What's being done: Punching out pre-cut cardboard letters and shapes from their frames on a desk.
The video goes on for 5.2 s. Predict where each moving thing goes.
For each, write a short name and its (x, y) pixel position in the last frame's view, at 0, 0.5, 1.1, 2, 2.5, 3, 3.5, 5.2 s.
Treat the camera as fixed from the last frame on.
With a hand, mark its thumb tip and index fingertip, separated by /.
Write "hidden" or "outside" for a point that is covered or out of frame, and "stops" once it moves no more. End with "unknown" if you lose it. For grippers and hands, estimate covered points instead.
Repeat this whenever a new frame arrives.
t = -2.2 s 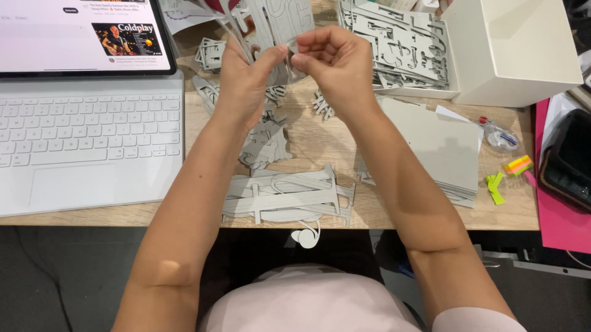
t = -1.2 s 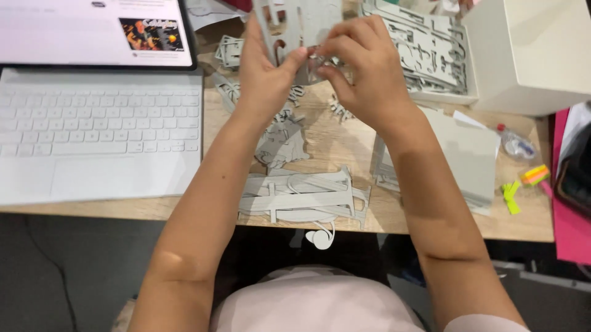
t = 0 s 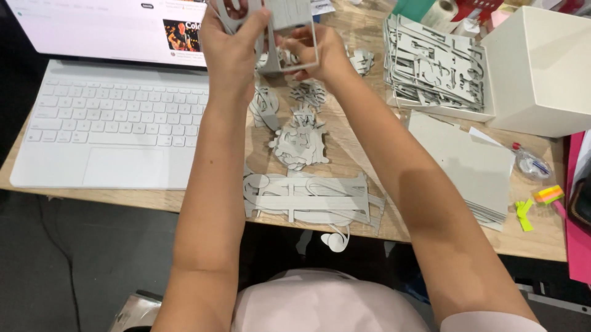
grey die-cut cardboard sheet: (279, 26) (339, 45) (351, 48) (293, 28) (287, 22) (285, 24) (274, 18) (291, 31)
left hand: (268, 10)/(251, 9) (342, 55)/(330, 47) (360, 73)/(351, 55) (289, 24)/(279, 9) (294, 26)/(281, 21) (287, 27)/(274, 24) (277, 22)/(266, 20) (300, 36)/(295, 29)
right hand: (289, 42)/(293, 35) (360, 67)/(371, 46) (373, 72)/(368, 66) (401, 46)/(405, 36) (351, 24)/(343, 28) (374, 42)/(367, 40) (363, 34)/(357, 30) (336, 12)/(322, 24)

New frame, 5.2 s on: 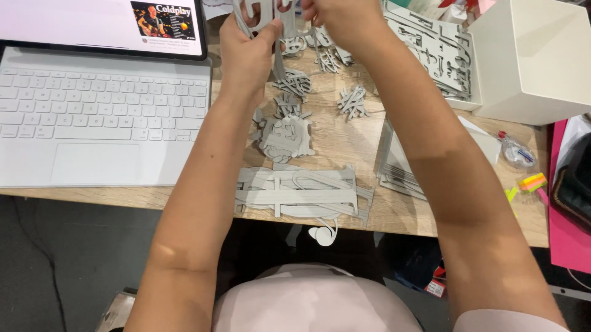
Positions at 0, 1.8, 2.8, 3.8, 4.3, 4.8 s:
grey die-cut cardboard sheet: (270, 17) (258, 46) (278, 41) (296, 58) (294, 68) (293, 69)
left hand: (279, 22)/(273, 15) (265, 8)/outside (277, 16)/(284, 7) (290, 14)/outside (299, 29)/(304, 25) (282, 12)/(305, 13)
right hand: outside/(303, 9) outside unknown

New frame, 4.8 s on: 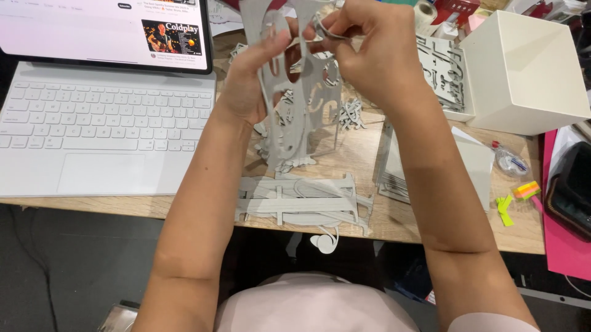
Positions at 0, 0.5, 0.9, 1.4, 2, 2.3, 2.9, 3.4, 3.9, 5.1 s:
grey die-cut cardboard sheet: (297, 83) (287, 88) (285, 75) (275, 90) (289, 97) (266, 67) (272, 56) (388, 61) (443, 59) (443, 59)
grey die-cut cardboard sheet with letter outlines: (471, 164) (471, 164) (471, 164) (471, 164) (471, 164) (471, 164) (471, 164) (471, 164) (471, 164) (476, 146)
curved grey cardboard letter: (329, 22) (338, 7) (310, 7) (326, 16) (319, 10) (326, 40) (289, 148) stops
left hand: (289, 31)/(309, 32) (301, 37)/(298, 38) (299, 29)/(284, 36) (308, 40)/(293, 37) (318, 57)/(300, 52) (236, 5)/(229, 18) (230, 4)/(223, 19) (305, 57)/(309, 27) (293, 36)/(292, 20) (297, 35)/(289, 26)
right hand: (332, 38)/(332, 39) (334, 17)/(348, 21) (314, 26)/(321, 21) (317, 22)/(317, 20) (338, 13)/(332, 17) (342, 54)/(352, 43) (354, 70)/(359, 55) (444, 38)/(443, 36) unknown

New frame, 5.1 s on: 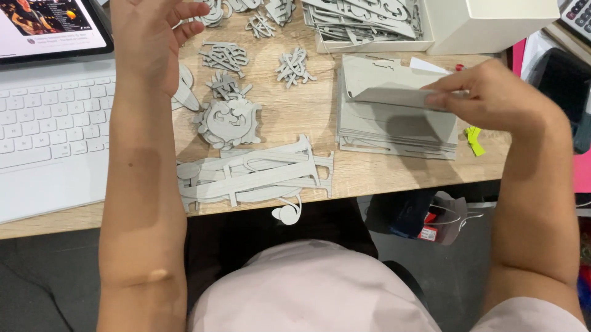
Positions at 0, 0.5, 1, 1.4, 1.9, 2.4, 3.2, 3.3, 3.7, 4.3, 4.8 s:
grey die-cut cardboard sheet with letter outlines: (397, 85) outside outside (225, 3) (222, 3) (206, 3) outside outside outside outside outside
tiny thin grey cardboard letter: hidden hidden hidden hidden (266, 11) (272, 10) (282, 8) (283, 8) (246, 52) (233, 61) (239, 61)
left hand: outside outside/(231, 0) (227, 16)/outside (239, 34)/(248, 18) (226, 25)/(249, 29) (217, 20)/(238, 20) outside outside outside outside outside
right hand: (433, 100)/(427, 99) outside (286, 14)/outside (275, 18)/outside (267, 23)/(274, 24) outside outside (282, 17)/(280, 10) (250, 58)/(250, 49) (243, 68)/(235, 62) (248, 64)/(235, 58)

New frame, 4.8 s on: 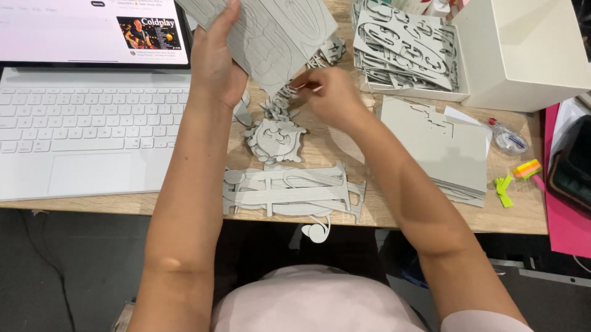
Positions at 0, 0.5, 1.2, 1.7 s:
grey die-cut cardboard sheet with letter outlines: (270, 30) (291, 38) (286, 30) (289, 29)
left hand: (236, 3)/outside (275, 29)/(293, 23) (310, 60)/(290, 39) (310, 60)/(282, 42)
right hand: (303, 92)/(292, 85) (325, 56)/(333, 37) (315, 70)/(318, 52) (312, 65)/(315, 55)

